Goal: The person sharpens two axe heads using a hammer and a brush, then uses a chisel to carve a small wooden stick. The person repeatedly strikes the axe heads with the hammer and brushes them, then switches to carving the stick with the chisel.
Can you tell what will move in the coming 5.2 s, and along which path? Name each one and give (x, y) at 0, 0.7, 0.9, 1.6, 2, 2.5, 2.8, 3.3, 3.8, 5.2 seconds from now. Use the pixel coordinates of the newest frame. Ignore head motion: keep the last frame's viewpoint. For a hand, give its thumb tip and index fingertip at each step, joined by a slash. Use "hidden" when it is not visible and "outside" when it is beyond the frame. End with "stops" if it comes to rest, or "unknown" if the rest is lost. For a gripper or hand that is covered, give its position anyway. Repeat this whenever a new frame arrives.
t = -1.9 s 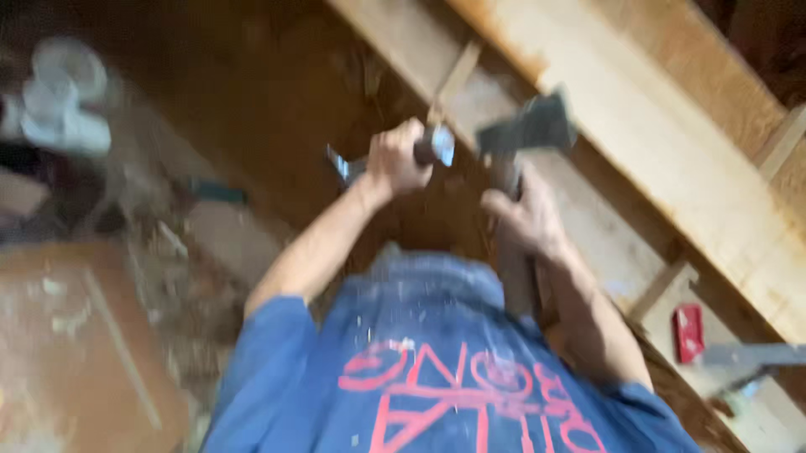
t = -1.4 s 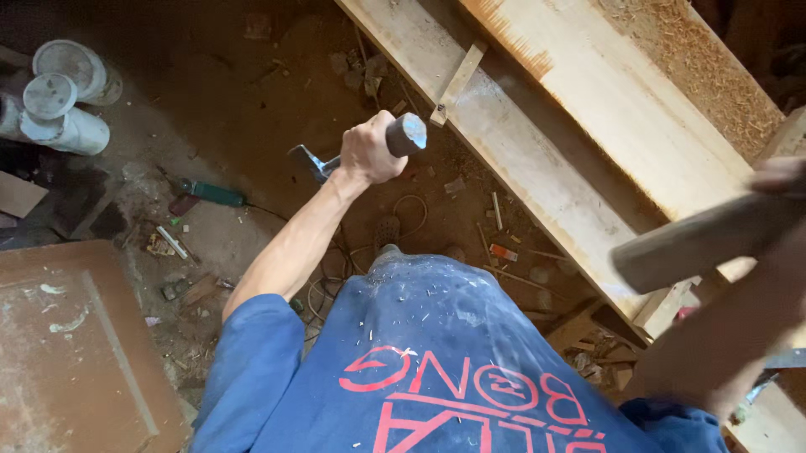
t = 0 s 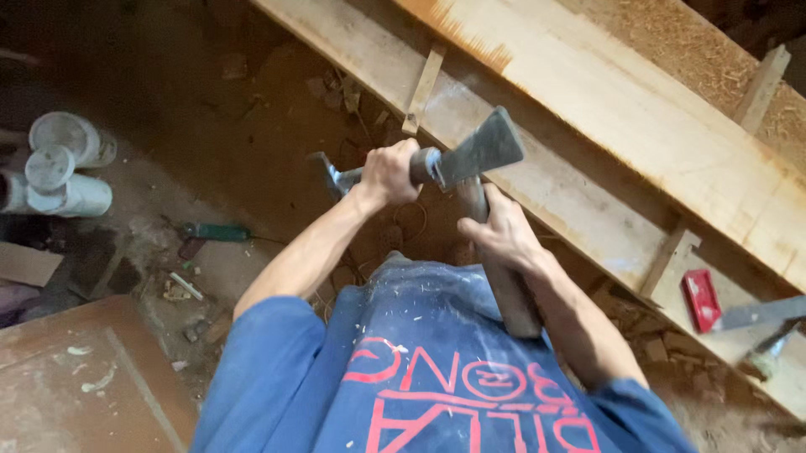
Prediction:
small hatchet with blue-stained dark handle: (368, 174) (305, 187) (390, 187) (294, 195) (381, 187) (328, 181) (346, 169) (348, 196) (384, 168) (478, 158)
larger axe with brown wooden handle: (485, 214) (747, 249) (506, 228) (723, 281) (492, 236) (713, 235) (677, 212) (596, 230) (495, 219) (571, 207)
left hand: (420, 183)/(417, 168) (349, 167)/(337, 159) (423, 188)/(422, 171) (335, 174)/(324, 165) (435, 187)/(428, 178) (367, 172)/(355, 160) (404, 158)/(396, 145) (387, 188)/(375, 170) (437, 170)/(433, 157) (413, 128)/(441, 141)
right hand: (470, 229)/(477, 203) (736, 195)/(765, 168) (499, 221)/(503, 196) (762, 216)/(779, 210) (469, 249)/(477, 218) (677, 219)/(709, 193) (549, 214)/(568, 184) (569, 234)/(581, 218) (476, 210)/(483, 182) (502, 211)/(517, 180)

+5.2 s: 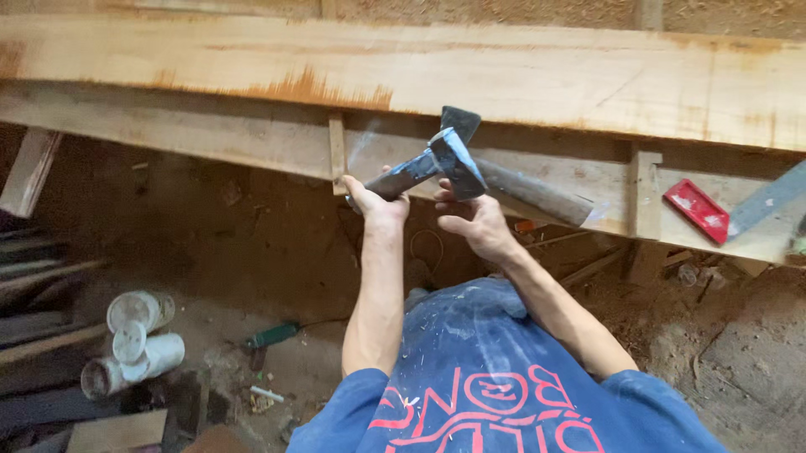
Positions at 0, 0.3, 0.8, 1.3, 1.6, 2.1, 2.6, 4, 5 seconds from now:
small hatchet with blue-stained dark handle: (413, 171) (443, 171) (438, 172) (429, 199) (422, 200) (417, 211) (418, 210) (428, 202) (427, 193)
left hand: (341, 179)/(374, 174) (379, 177)/(417, 172) (451, 222)/(448, 206) (427, 206)/(419, 197) (419, 208)/(411, 201) (413, 215)/(406, 209) (411, 214)/(405, 209) (449, 245)/(443, 230) (448, 237)/(443, 223)
right hand: (443, 220)/(442, 184) (435, 183)/(437, 171) (438, 200)/(432, 189) (469, 196)/(466, 127) (457, 222)/(443, 160) (474, 247)/(447, 184) (457, 248)/(433, 197) (457, 176)/(442, 142) (466, 164)/(434, 147)

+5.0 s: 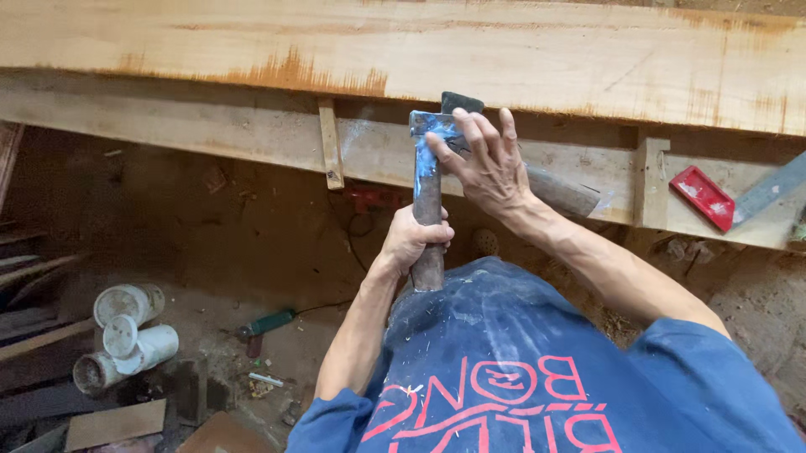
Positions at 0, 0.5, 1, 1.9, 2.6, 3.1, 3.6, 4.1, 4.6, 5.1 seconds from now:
small hatchet with blue-stained dark handle: (428, 186) (426, 189) (425, 194) (418, 191) (406, 180) (407, 179) (417, 176) stops
larger axe with brown wooden handle: (526, 176) (526, 176) (526, 176) (526, 176) (526, 176) (526, 176) (486, 177) (464, 173) (577, 173) (625, 176)
left hand: (449, 232)/(443, 216) (442, 226)/(433, 212) (439, 228)/(428, 219) (413, 224)/(395, 204) (414, 218)/(384, 195) (429, 205)/(391, 194) (458, 204)/(421, 161) (478, 173)/(465, 161) (585, 179)/(575, 130) (628, 180)/(627, 119)
right hand: (468, 154)/(436, 136) (452, 189)/(436, 155) (472, 220)/(453, 176) (482, 186)/(446, 152) (505, 175)/(485, 144) (497, 181)/(516, 130) (497, 199)/(523, 139) (502, 191)/(546, 134) (580, 216)/(594, 137) (697, 240)/(704, 190)

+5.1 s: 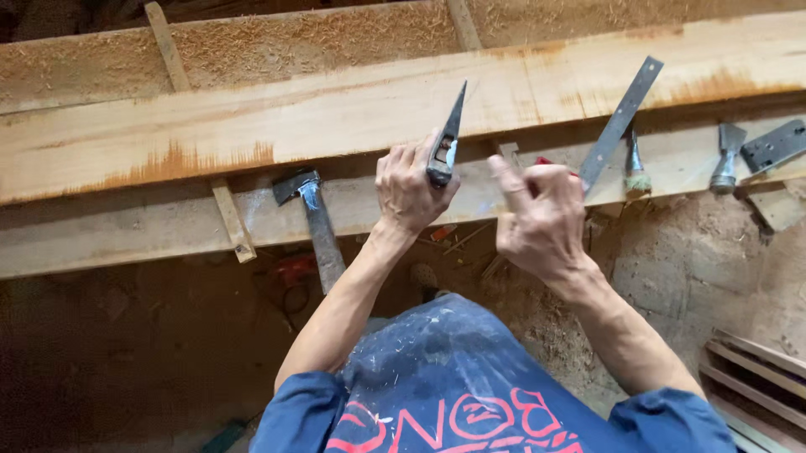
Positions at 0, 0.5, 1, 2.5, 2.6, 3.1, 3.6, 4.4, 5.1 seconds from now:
small hatchet with blue-stained dark handle: (317, 224) (317, 224) (317, 224) (317, 224) (317, 224) (317, 224) (319, 213) (296, 220) (320, 284)
larger axe with brown wooden handle: (441, 161) (449, 162) (432, 157) (400, 180) (369, 206) (332, 309) (178, 345) (243, 336) (255, 344)
left hand: (457, 167)/(433, 123) (464, 174)/(438, 132) (445, 166)/(431, 143) (432, 239)/(399, 208) (397, 255)/(373, 230) (323, 295)/(319, 286) (173, 314)/(188, 315) (266, 308)/(252, 309) (272, 322)/(266, 320)
right hand: (519, 192)/(496, 153) (495, 208)/(467, 168) (456, 201)/(477, 151) (377, 197)/(369, 178) (359, 226)/(345, 208) (286, 263)/(282, 269) (321, 237)/(330, 188) (305, 235)/(296, 221) (330, 287)/(326, 282)

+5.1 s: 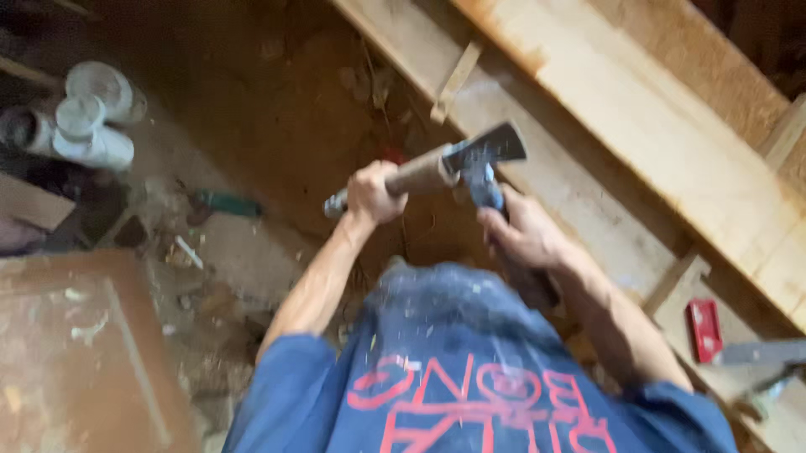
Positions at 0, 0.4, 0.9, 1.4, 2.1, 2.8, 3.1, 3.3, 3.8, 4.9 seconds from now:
small hatchet with blue-stained dark handle: (491, 204) (503, 202) (494, 202) (516, 203) (542, 158) (589, 106) (537, 140) (550, 143) (542, 163) (509, 163)
larger axe with brown wooden handle: (390, 185) (384, 183) (397, 184) (397, 183) (409, 156) (402, 136) (413, 151) (389, 112) (400, 137) (397, 179)
left hand: (402, 183)/(400, 177) (398, 180)/(392, 173) (412, 186)/(407, 179) (410, 179)/(406, 172) (419, 164)/(415, 149) (421, 148)/(416, 132) (425, 151)/(424, 140) (408, 106)/(406, 118) (365, 92)/(376, 110) (412, 167)/(409, 156)
right hand: (485, 212)/(481, 205) (491, 200)/(489, 191) (481, 209)/(480, 200) (503, 208)/(501, 202) (510, 171)/(511, 161) (541, 159)/(543, 150) (501, 190)/(509, 183) (516, 168)/(525, 171) (517, 176)/(523, 181) (483, 199)/(492, 186)

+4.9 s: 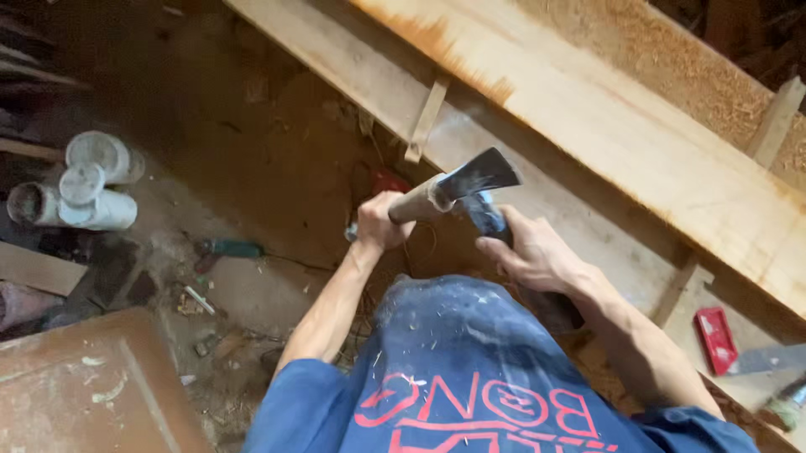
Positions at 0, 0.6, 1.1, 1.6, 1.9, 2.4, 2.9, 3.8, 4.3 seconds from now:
small hatchet with blue-stained dark handle: (497, 230) (539, 205) (514, 222) (529, 187) (554, 185) stops
larger axe with brown wooden handle: (397, 211) (396, 199) (398, 200) (375, 189) (395, 187) (440, 188) (435, 189) stops
left hand: (410, 197)/(405, 188) (411, 202)/(407, 193) (416, 196)/(410, 185) (374, 162)/(376, 166) (343, 156)/(367, 169) (393, 160)/(429, 166) (385, 160)/(422, 164) (385, 162)/(420, 168) (379, 161)/(412, 169)
right hand: (483, 229)/(491, 214) (517, 220)/(526, 203) (499, 232)/(494, 225) (498, 197)/(516, 189) (512, 189)/(526, 155) (475, 236)/(513, 182) (475, 265)/(477, 220) (502, 246)/(496, 193) (484, 264)/(478, 215)

